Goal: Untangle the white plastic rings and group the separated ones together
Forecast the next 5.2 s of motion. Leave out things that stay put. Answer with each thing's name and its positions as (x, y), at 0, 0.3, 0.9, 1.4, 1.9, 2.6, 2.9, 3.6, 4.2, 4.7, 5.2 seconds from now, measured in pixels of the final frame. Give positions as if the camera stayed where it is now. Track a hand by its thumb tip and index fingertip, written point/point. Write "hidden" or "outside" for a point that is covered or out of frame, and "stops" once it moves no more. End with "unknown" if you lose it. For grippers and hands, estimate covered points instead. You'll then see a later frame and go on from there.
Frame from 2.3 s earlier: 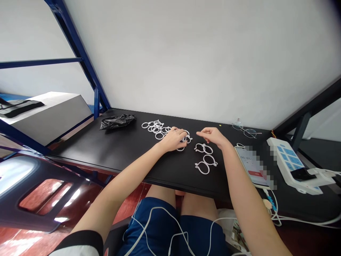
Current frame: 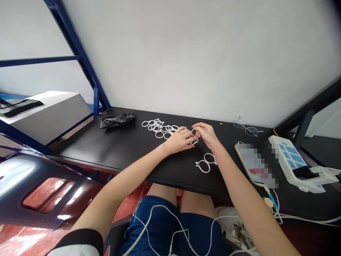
white plastic ring: (196, 133) (194, 132) (199, 134) (199, 129) (189, 129) (187, 127) (189, 131) (189, 131) (189, 131) (187, 131) (186, 131)
white plastic ring: (195, 140) (194, 140) (192, 137) (196, 147) stops
left hand: (194, 145)/(196, 139) (192, 144)/(194, 142) (193, 142)/(187, 140) (197, 153)/(191, 148) (192, 138)/(190, 129) (188, 133)/(188, 133) (188, 136)/(188, 137) (187, 136)/(187, 138) (187, 134)/(187, 135) (186, 131)/(185, 131) (186, 132)/(186, 132)
right hand: (194, 129)/(193, 128) (194, 130)/(192, 129) (200, 130)/(197, 129) (202, 125)/(200, 125) (192, 125)/(190, 125) (191, 127)/(190, 126) (192, 125)/(190, 125) (191, 125)/(191, 128) (192, 125)/(191, 127) (190, 125)/(188, 127) (188, 128)/(187, 130)

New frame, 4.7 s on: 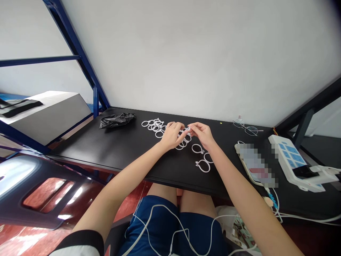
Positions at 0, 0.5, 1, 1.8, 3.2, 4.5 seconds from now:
left hand: (187, 131)/(185, 131) (187, 131)/(186, 131) (184, 131)/(184, 133) (181, 131)/(179, 137) (187, 132)/(183, 133) (190, 137)/(185, 132)
right hand: (190, 125)/(188, 127) (189, 128)/(187, 129) (186, 131)/(187, 131) (184, 135)/(185, 134) (195, 146)/(197, 143) (192, 144)/(195, 144)

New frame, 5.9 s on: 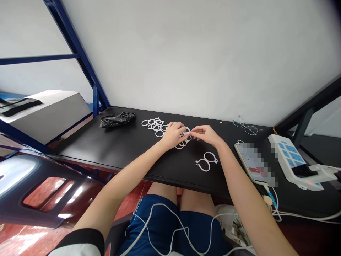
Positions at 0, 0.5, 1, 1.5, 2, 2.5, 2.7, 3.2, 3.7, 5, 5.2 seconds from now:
white plastic ring: (209, 157) (209, 157) (209, 157) (209, 157) (209, 157) (209, 157) (209, 157) (209, 157) (208, 151) (202, 139) (196, 130)
white plastic ring: (204, 165) (204, 165) (204, 165) (204, 165) (204, 165) (204, 165) (204, 165) (204, 165) (205, 159) (202, 142) (202, 143)
left hand: (190, 135)/(185, 135) (187, 131)/(182, 130) (187, 131)/(183, 127) (188, 132)/(185, 126) (187, 133)/(185, 126) (188, 137)/(188, 130) (188, 138)/(188, 131) (193, 139)/(194, 135) (204, 154)/(205, 154) (199, 137)/(200, 137) (194, 130)/(193, 130)
right hand: (190, 134)/(190, 134) (188, 131)/(187, 129) (188, 131)/(188, 130) (188, 132)/(189, 132) (188, 132)/(189, 131) (192, 129)/(194, 130) (193, 129)/(195, 131) (194, 127)/(197, 129) (199, 123)/(201, 125) (197, 124)/(198, 127) (195, 125)/(194, 128)

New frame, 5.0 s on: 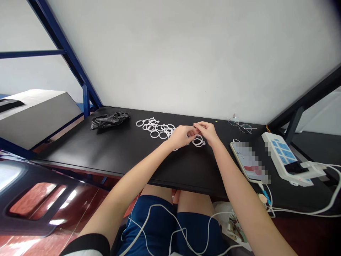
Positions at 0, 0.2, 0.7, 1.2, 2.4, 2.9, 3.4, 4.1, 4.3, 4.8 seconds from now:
white plastic ring: (198, 139) (191, 130) (191, 127) (196, 128) (191, 128) (191, 127) (189, 131) (189, 132) (187, 135) hidden
left hand: (195, 137)/(196, 137) (190, 130)/(189, 130) (197, 132)/(195, 120) (197, 130)/(198, 126) (196, 128)/(189, 132) (194, 125)/(190, 133) (186, 125)/(184, 135) (188, 125)/(186, 136) (195, 132)/(187, 136) (200, 144)/(195, 137)
right hand: (193, 123)/(194, 126) (191, 125)/(189, 128) (191, 127)/(191, 127) (189, 127)/(190, 130) (192, 122)/(189, 128) (191, 121)/(191, 126) (190, 124)/(195, 137) (191, 121)/(195, 136) (209, 114)/(203, 129) (214, 113)/(208, 126)

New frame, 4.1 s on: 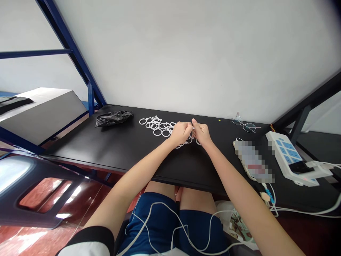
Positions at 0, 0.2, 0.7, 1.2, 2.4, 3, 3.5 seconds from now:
white plastic ring: (199, 141) (199, 141) (201, 141) (203, 141) (198, 128) stops
left hand: (190, 123)/(189, 134) (198, 130)/(189, 134) (202, 142)/(198, 135) (201, 143)/(200, 144) (202, 127)/(196, 127) stops
right hand: (194, 119)/(198, 134) (212, 112)/(205, 127) (217, 111)/(211, 125) (215, 111)/(211, 125) (201, 117)/(205, 130) stops

